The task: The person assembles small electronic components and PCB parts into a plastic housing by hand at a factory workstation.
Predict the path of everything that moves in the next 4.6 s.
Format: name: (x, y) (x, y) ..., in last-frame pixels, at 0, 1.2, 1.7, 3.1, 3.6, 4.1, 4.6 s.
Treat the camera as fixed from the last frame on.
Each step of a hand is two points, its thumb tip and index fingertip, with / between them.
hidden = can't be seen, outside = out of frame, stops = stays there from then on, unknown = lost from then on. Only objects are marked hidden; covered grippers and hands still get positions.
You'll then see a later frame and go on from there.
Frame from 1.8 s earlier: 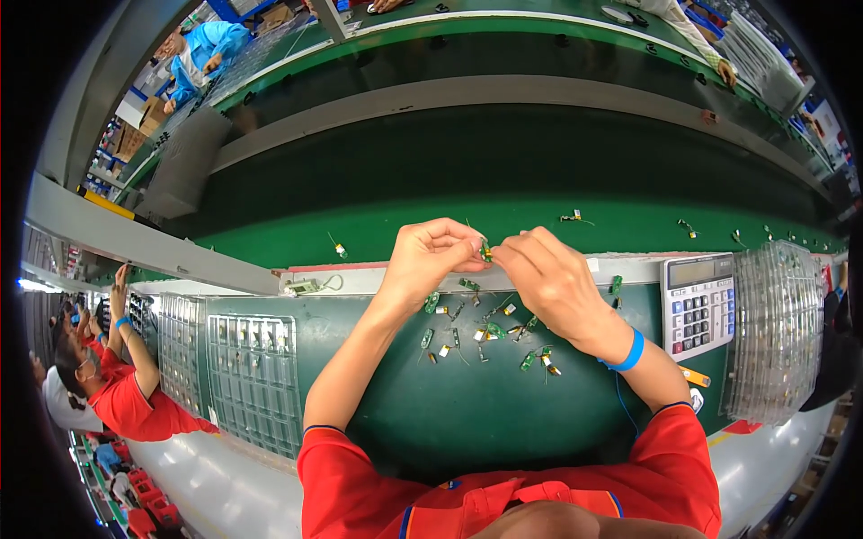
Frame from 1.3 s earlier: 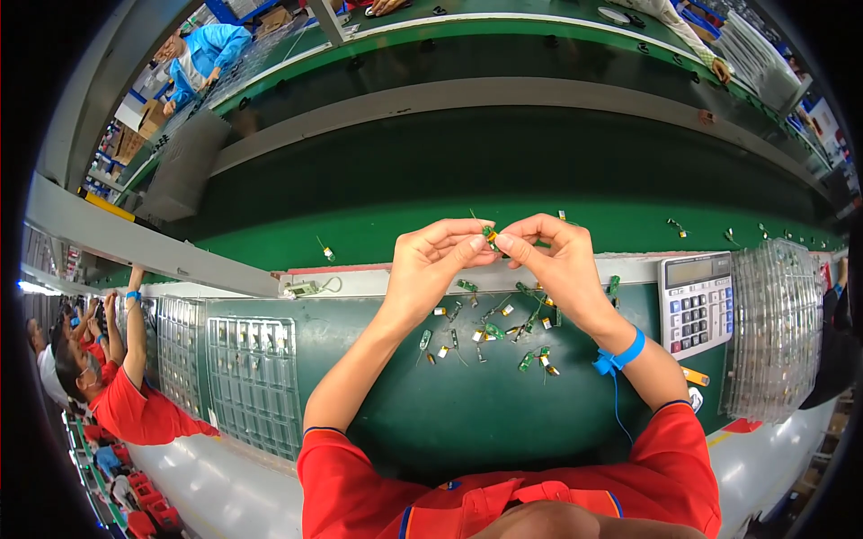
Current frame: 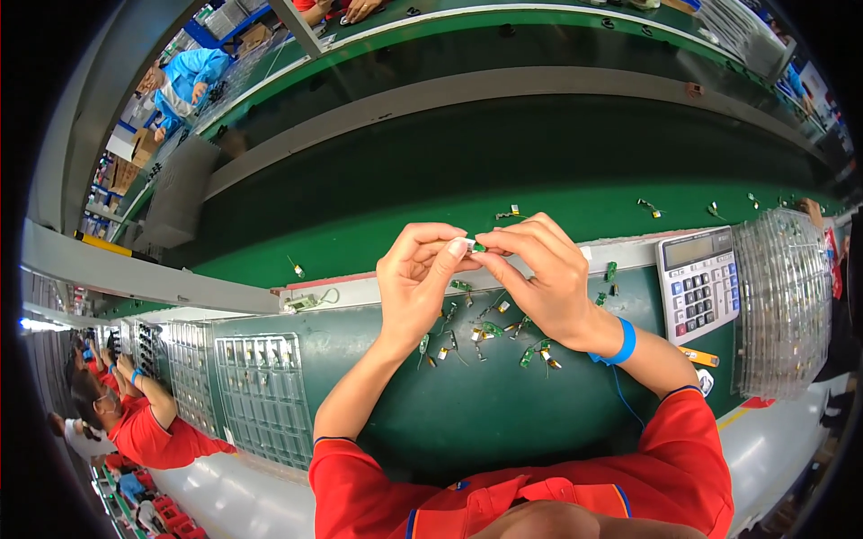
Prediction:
small green circuit board with battery: (475, 247) (481, 251) (481, 261) hidden (348, 250) stops
small green circuit board with battery: (510, 213) (510, 213) (510, 213) (510, 213) (467, 235) (465, 242) (469, 250)
left hand: (460, 242)/(459, 233) (461, 253)/(461, 246) (463, 264)/(464, 261) (383, 242)/(385, 225) (463, 247)/(464, 231) (465, 252)/(468, 236) (457, 248)/(466, 242)
right hand: (489, 256)/(490, 239) (489, 263)/(486, 242) (488, 273)/(484, 250) (494, 247)/(487, 214) (488, 242)/(483, 221) (494, 266)/(481, 245) (498, 259)/(484, 239)

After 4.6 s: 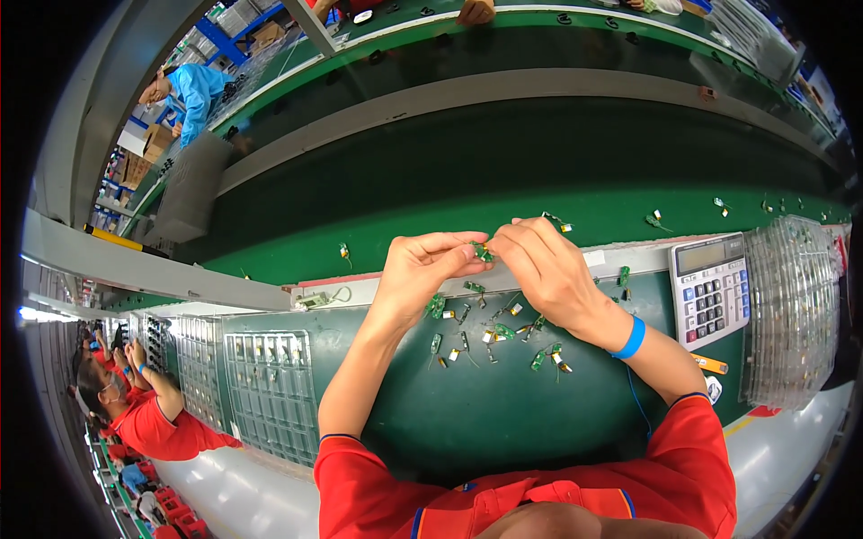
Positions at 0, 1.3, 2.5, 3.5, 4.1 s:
left hand: (470, 249)/(479, 243) (474, 240)/(478, 227) (468, 238)/(469, 224) (470, 249)/(464, 240) (368, 228)/(367, 220)
right hand: (511, 261)/(498, 241) (495, 239)/(497, 236) (491, 251)/(499, 235) (492, 250)/(498, 236) (493, 233)/(494, 201)

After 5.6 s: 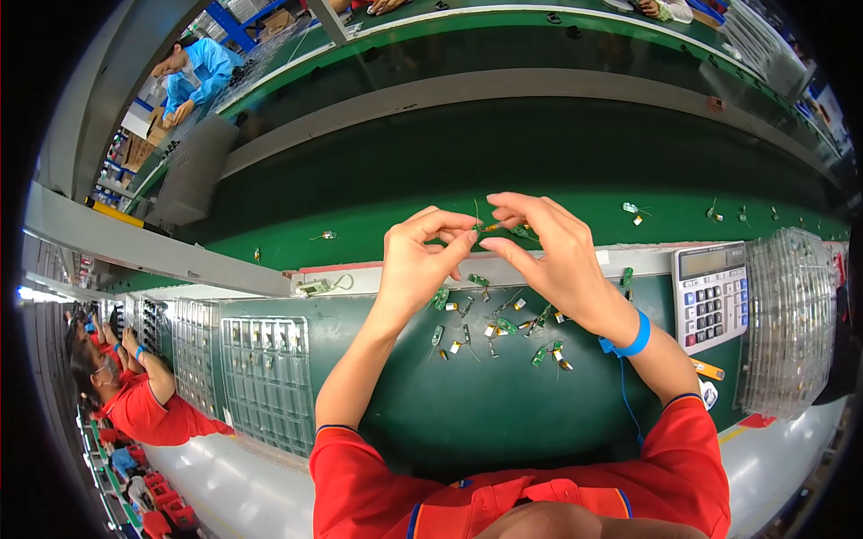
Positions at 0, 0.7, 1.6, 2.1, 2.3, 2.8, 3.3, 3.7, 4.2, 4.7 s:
small green circuit board with battery: (481, 226) (478, 237) (483, 235) (481, 235) (482, 235) (499, 239) (521, 235) (542, 232) (395, 212) (304, 218)
small green circuit board with battery: (522, 232) (522, 232) (522, 232) (522, 232) (522, 232) (522, 232) (522, 232) (522, 232) (522, 232) (412, 227)
left hand: (472, 237)/(474, 226) (470, 228)/(473, 221) (472, 232)/(477, 223) (469, 229)/(468, 219) (477, 240)/(475, 228) (469, 247)/(464, 235) (472, 246)/(459, 242) (469, 240)/(464, 233) (379, 217)/(381, 205) (406, 232)/(406, 229)
right hand: (495, 235)/(499, 216) (509, 258)/(491, 234) (497, 239)/(499, 234) (494, 247)/(499, 231) (494, 250)/(499, 232) (495, 253)/(500, 233) (494, 254)/(496, 236) (494, 249)/(495, 231) (492, 242)/(496, 199) (502, 235)/(501, 209)

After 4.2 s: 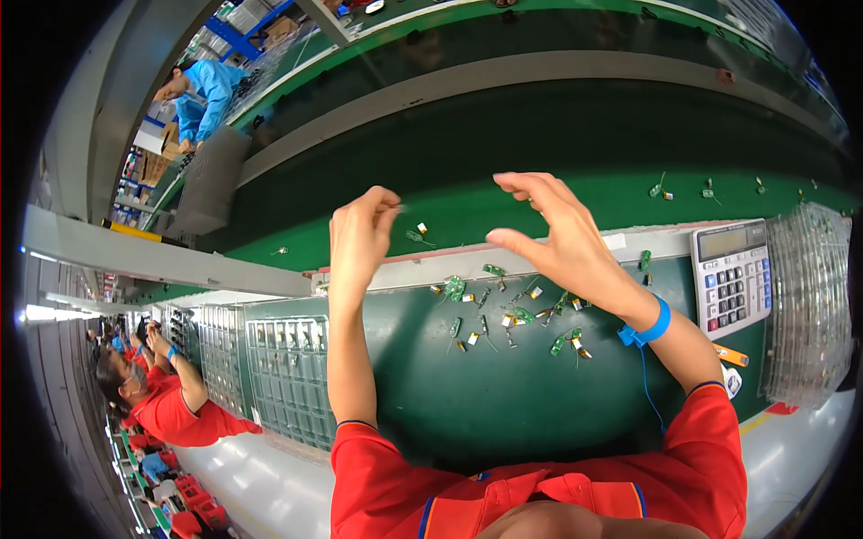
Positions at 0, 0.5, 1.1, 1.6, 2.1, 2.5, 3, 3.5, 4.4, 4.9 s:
small green circuit board with battery: (401, 208) (291, 226) stops
small green circuit board with battery: (418, 234) (428, 220) (481, 231) (485, 227) (485, 233) (484, 236) (487, 232) (493, 232) (505, 235) (502, 237)
left hand: (393, 213)/(394, 201) (423, 225)/(423, 222) (479, 232)/(478, 223) (476, 232)/(482, 219) (476, 228)/(483, 220) (476, 228)/(481, 225) (481, 227)/(487, 221) (486, 236)/(489, 224) (487, 240)/(487, 226) (485, 245)/(485, 242)
right hand: (503, 231)/(504, 187) (514, 223)/(512, 197) (511, 248)/(501, 234) (523, 239)/(509, 221) (520, 251)/(503, 232) (521, 255)/(503, 234) (502, 238)/(504, 229) (507, 240)/(508, 234) (517, 243)/(518, 223) (517, 243)/(515, 226)

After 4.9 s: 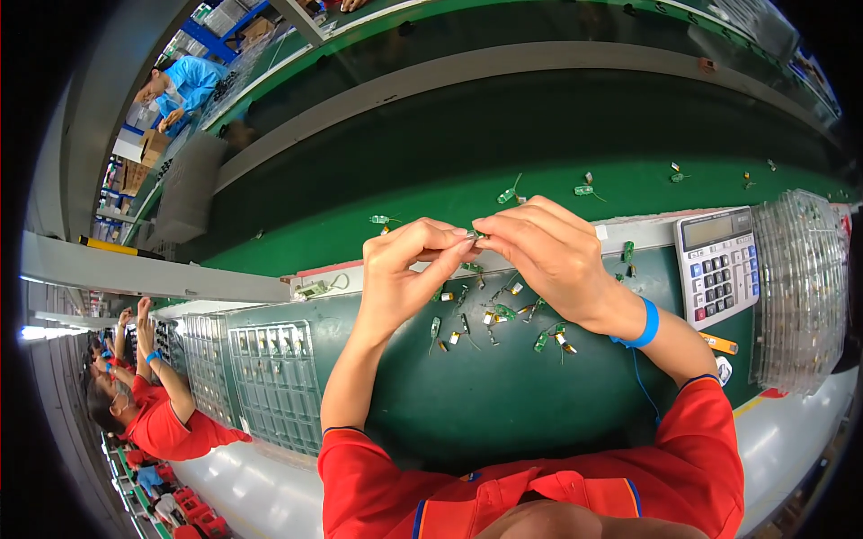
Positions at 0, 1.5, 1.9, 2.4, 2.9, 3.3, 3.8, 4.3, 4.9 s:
small green circuit board with battery: (476, 234) hidden (279, 267) stops
small green circuit board with battery: (382, 221) (382, 221) (376, 230) (417, 262) (409, 271) (408, 272) (404, 271) (411, 274) (404, 275)
left hand: (460, 243)/(460, 241) (325, 224)/(328, 212) (386, 216)/(384, 210) (449, 236)/(452, 228) (453, 239)/(454, 230) (452, 239)/(453, 229) (448, 250)/(456, 237) stops
right hand: (492, 240)/(489, 223) (487, 236)/(486, 201) (494, 229)/(490, 211) (476, 252)/(470, 224) (473, 252)/(465, 234) (480, 252)/(479, 239) (476, 252)/(472, 242) (476, 261)/(473, 246) (465, 254)/(466, 249)

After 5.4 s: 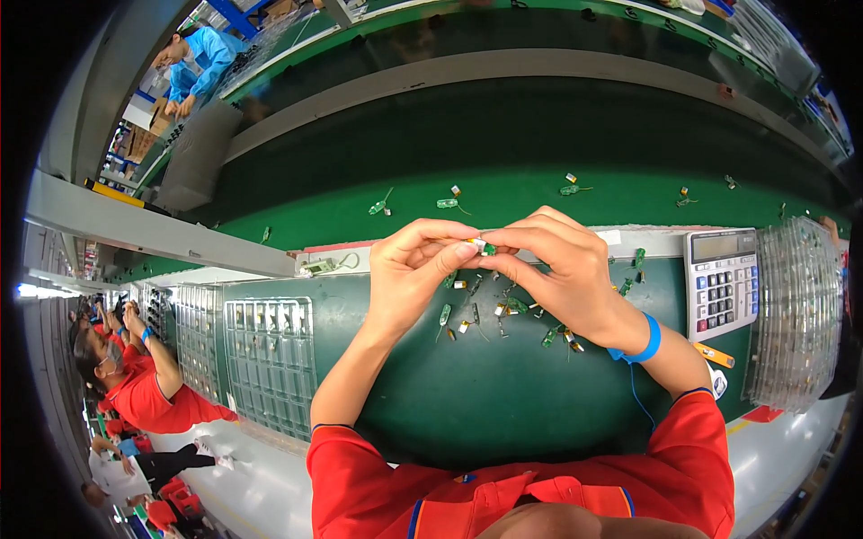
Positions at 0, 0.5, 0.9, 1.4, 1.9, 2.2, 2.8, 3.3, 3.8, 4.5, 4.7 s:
small green circuit board with battery: (484, 248) (495, 251) (481, 245) (422, 235) (343, 229) (297, 227) stops
small green circuit board with battery: (379, 206) (379, 206) (379, 206) (379, 206) (343, 212) (383, 249) (397, 281) hidden hidden hidden hidden
small green circuit board with battery: (448, 202) (448, 202) (448, 202) (448, 202) (448, 202) (448, 202) (394, 197) (497, 211) (494, 221) (500, 216) (502, 218)
small green circuit board with battery: (569, 187) (569, 187) (569, 187) (569, 187) (569, 187) (507, 197) hidden hidden hidden hidden hidden
left hand: (464, 248)/(469, 232) (465, 261)/(465, 245) (467, 252)/(467, 245) (439, 223)/(437, 220) (338, 217)/(337, 211) (370, 246)/(370, 238) (388, 206)/(388, 191) (477, 217)/(482, 213) (474, 215)/(480, 207) (483, 216)/(486, 210) (486, 223)/(486, 217)
right hand: (494, 262)/(493, 237) (498, 262)/(496, 242) (494, 256)/(490, 234) (498, 238)/(497, 216) (543, 191)/(538, 174) (518, 199)/(510, 187) (519, 243)/(517, 228) (514, 215)/(510, 198) (518, 241)/(507, 225) (508, 225)/(512, 221) (507, 224)/(510, 222)

